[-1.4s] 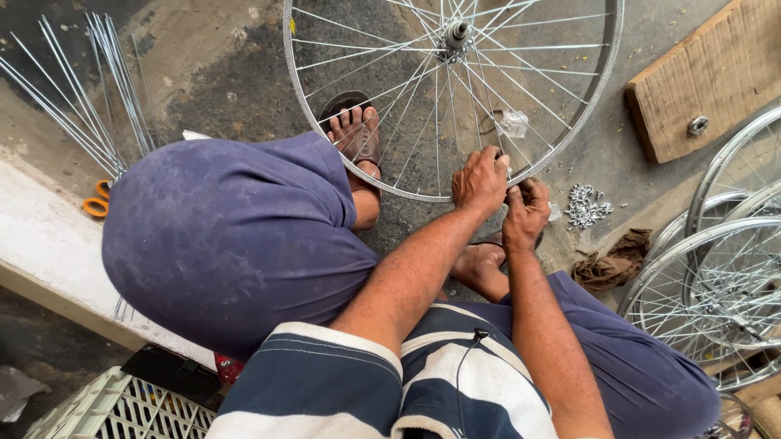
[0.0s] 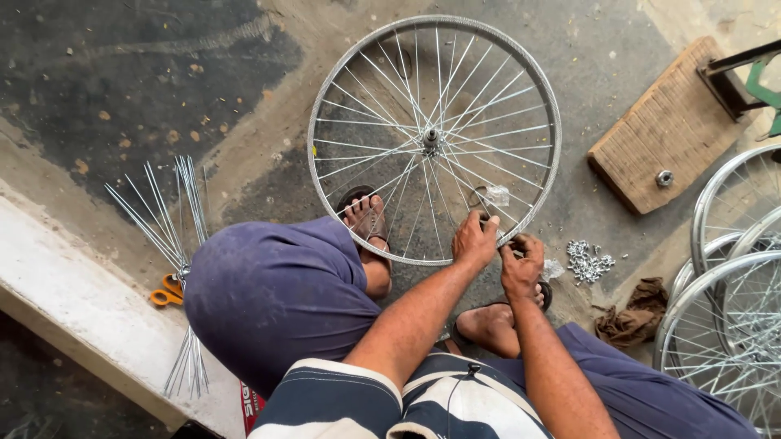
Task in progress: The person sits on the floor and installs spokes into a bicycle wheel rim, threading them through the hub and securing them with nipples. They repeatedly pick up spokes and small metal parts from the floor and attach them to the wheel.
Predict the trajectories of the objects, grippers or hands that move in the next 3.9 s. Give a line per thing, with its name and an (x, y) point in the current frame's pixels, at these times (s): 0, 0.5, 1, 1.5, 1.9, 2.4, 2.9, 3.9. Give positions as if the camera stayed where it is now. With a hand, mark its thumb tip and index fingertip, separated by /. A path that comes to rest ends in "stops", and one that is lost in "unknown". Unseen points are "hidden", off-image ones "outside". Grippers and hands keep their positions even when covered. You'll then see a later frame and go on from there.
silver spoked bicycle wheel with yellow sticker: (432, 140) (434, 142) (435, 140) (443, 140) (447, 149) (457, 154) (453, 150) (448, 141)
left hand: (496, 219)/(483, 217) (494, 215)/(484, 214) (495, 213)/(486, 213) (515, 225)/(518, 209) (502, 241)/(507, 228) (508, 240)/(513, 226) (502, 239)/(504, 226) (503, 243)/(499, 232)

